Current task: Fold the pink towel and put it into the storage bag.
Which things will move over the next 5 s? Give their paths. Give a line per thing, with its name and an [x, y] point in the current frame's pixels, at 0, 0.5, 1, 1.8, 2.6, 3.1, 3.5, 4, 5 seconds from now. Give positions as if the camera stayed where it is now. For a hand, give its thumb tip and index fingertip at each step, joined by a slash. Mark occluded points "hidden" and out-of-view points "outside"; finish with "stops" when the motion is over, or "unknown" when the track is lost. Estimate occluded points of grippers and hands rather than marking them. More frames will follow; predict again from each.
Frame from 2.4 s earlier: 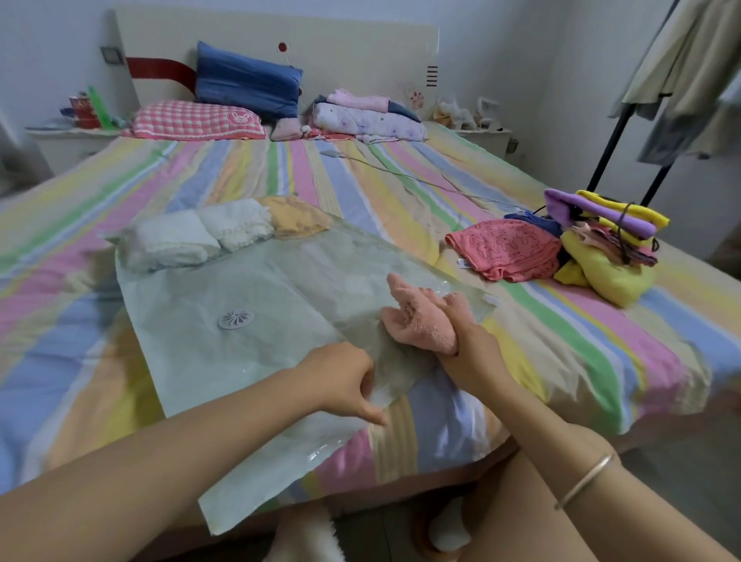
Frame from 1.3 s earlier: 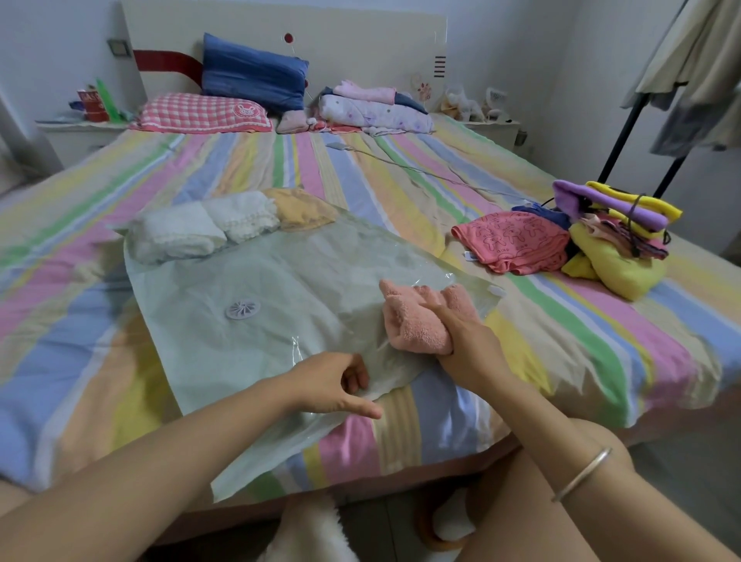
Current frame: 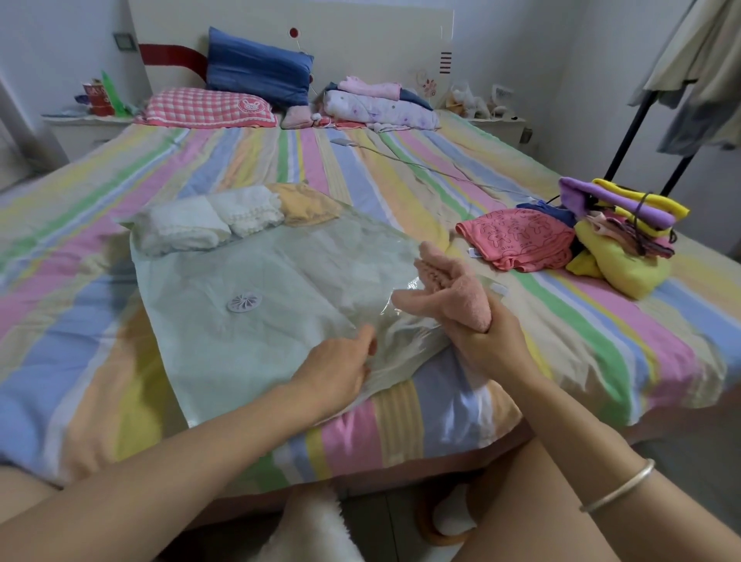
clear vacuum storage bag: [284, 307] [286, 298] [286, 304] [338, 313] [293, 286] [283, 285] [288, 289] [291, 310] [291, 310]
pale pink towel: [452, 293] [478, 274] [366, 332] [260, 292] [208, 269] [180, 263] [192, 279] [183, 268] [183, 268]
left hand: [361, 362]/[370, 351] [357, 378]/[352, 317] [312, 267]/[336, 233] [205, 267]/[205, 252] [133, 281]/[127, 300] [141, 256]/[144, 272] [160, 273]/[138, 285] [228, 249]/[233, 243] [401, 278]/[407, 281]
right hand: [435, 314]/[449, 285] [460, 249]/[457, 235] [346, 365]/[336, 314] [241, 302]/[225, 286] [182, 292]/[170, 242] [131, 272]/[132, 267] [159, 290]/[164, 270] [266, 286]/[269, 269] [516, 264]/[510, 234]

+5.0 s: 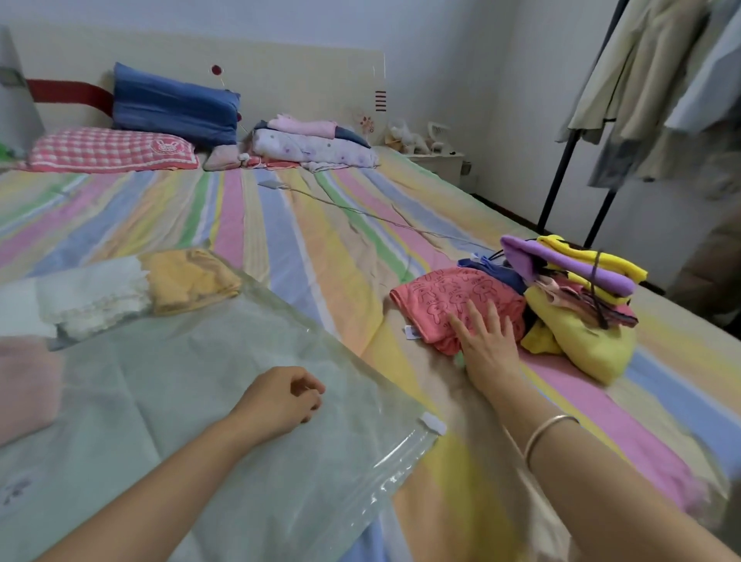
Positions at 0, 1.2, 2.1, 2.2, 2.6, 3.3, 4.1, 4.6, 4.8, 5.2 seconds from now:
clear vacuum storage bag: [174, 423] [174, 423] [174, 423] [174, 423] [129, 486] [116, 453] [150, 466] [153, 478] [170, 466] [207, 459]
pink bunny-print towel: [452, 304] [310, 390] [255, 435] [259, 430] [331, 412] [393, 383] [306, 499] [310, 502] [290, 465] [254, 423]
left hand: [310, 391]/[320, 394] [212, 402]/[227, 410] [105, 466]/[86, 447] [84, 460]/[60, 445] outside outside [97, 514]/[153, 457] [77, 475]/[125, 417] [72, 493]/[120, 420] [14, 429]/[47, 405]
right hand: [463, 343]/[452, 305] [331, 347]/[354, 335] [235, 415]/[243, 440] [228, 435]/[247, 443] [318, 450]/[313, 435] [397, 432]/[393, 406] [278, 529]/[274, 504] [245, 486]/[284, 462] [225, 424]/[256, 412] [165, 439]/[195, 386]

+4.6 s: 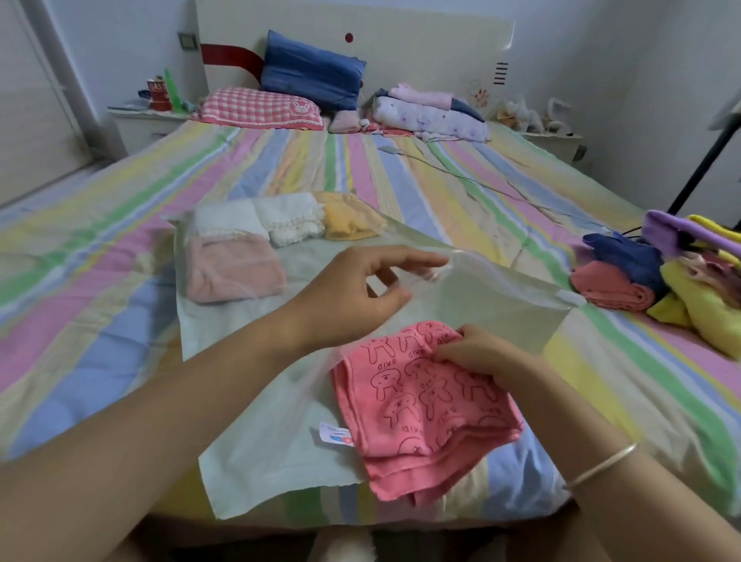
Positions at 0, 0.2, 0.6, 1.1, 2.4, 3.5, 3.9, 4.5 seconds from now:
clear vacuum storage bag: [336, 348] [343, 343] [350, 352] [346, 330] stops
pink bunny-print towel: [419, 408] [403, 376] [379, 329] [360, 310] [325, 250] [311, 239] [309, 262] [325, 268]
left hand: [404, 286]/[444, 255] [401, 295]/[432, 260] [308, 277]/[328, 266] [258, 277]/[251, 259] [361, 268]/[367, 246] [262, 241]/[262, 233] [265, 249]/[261, 232] [270, 250]/[274, 238]
right hand: [426, 353]/[443, 350] [408, 313]/[420, 314] [372, 311]/[383, 285] [323, 302]/[327, 280] [349, 236]/[351, 243] [317, 255]/[309, 238] [292, 240]/[288, 252] [289, 266]/[291, 255]

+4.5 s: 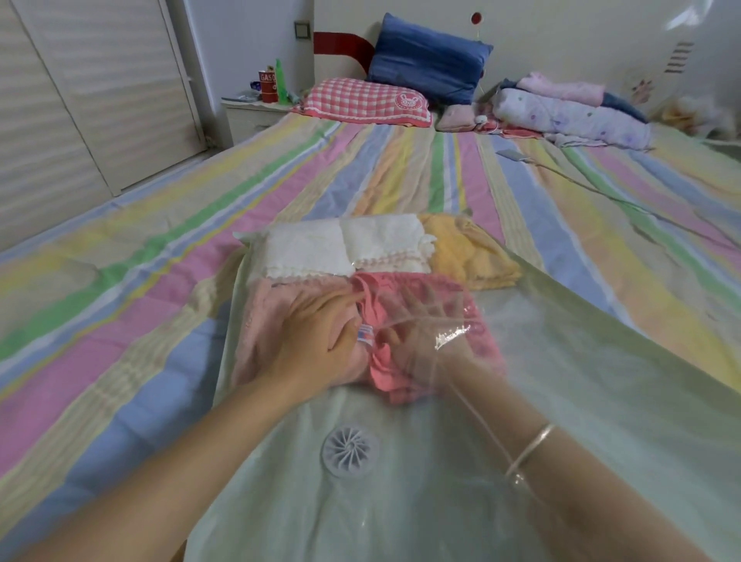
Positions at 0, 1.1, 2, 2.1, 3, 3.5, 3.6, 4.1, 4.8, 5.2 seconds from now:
clear vacuum storage bag: [434, 411] [434, 411] [493, 395] [503, 403] [461, 498] [461, 498] [461, 498] [458, 544] [460, 525] outside
coral pink towel: outside outside outside outside [499, 516] [490, 530] [480, 515] [490, 497] [664, 547] outside
left hand: [357, 320]/[364, 293] outside [737, 513]/[729, 497] outside/[735, 460] [412, 424]/[392, 380] [406, 521]/[397, 462] [386, 501]/[378, 446] outside outside outside
right hand: [377, 331]/[381, 306] outside outside outside [581, 477]/[591, 430] outside/[441, 508] outside/[434, 490] [506, 515]/[482, 445] [662, 558]/[653, 545] outside

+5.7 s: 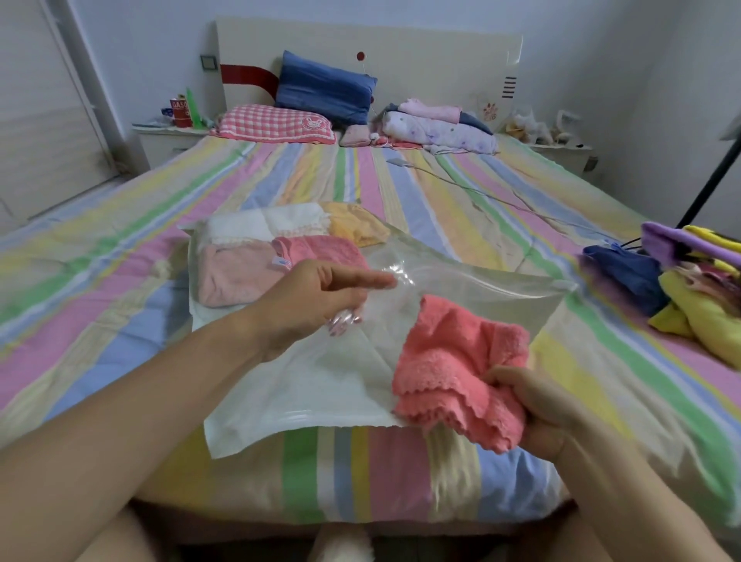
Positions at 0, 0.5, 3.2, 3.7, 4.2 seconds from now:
clear vacuum storage bag: [347, 324] [358, 323] [372, 308] stops
coral pink towel: [461, 371] [381, 316] hidden [250, 264] [250, 264]
left hand: [362, 295]/[390, 278] [372, 300]/[402, 277] [220, 258]/[227, 242] [351, 268]/[366, 262] [485, 294]/[498, 293]
right hand: [474, 382]/[458, 377] [379, 300]/[367, 289] unknown

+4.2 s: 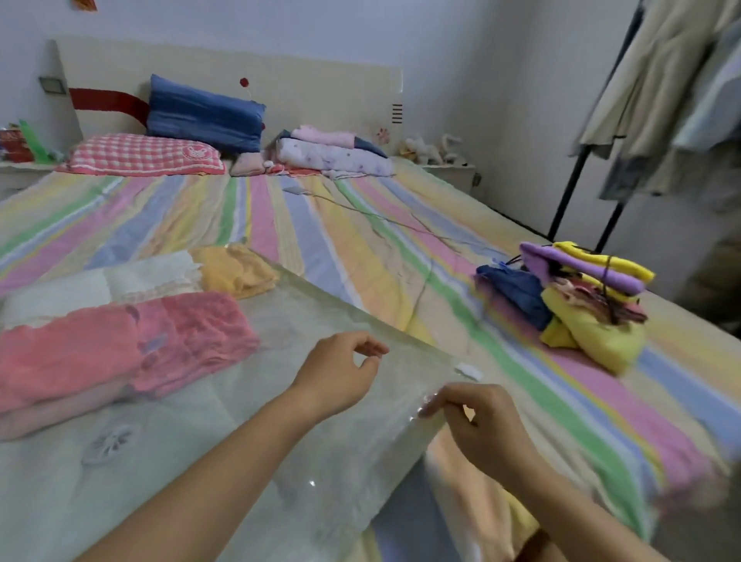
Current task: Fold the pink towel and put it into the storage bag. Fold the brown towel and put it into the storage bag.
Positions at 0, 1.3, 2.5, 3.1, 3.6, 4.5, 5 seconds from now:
light brown towel: hidden hidden [576, 289] [576, 289] [563, 288] [332, 359] [261, 423]
pile of yellow, purple and blue towels: [579, 301] [572, 285] [471, 298] [475, 308] [474, 306] [462, 302] [462, 302]
left hand: [374, 353]/[389, 348] [564, 310]/[531, 289] [499, 306]/[492, 294] [490, 293]/[473, 302] [493, 291]/[471, 301] [305, 318]/[322, 337] [241, 379]/[245, 358]
right hand: [455, 408]/[421, 413] [562, 303]/[568, 284] [539, 325]/[552, 320] [576, 320]/[574, 312] [572, 296]/[578, 298] [366, 300]/[356, 301] [302, 358]/[270, 394]

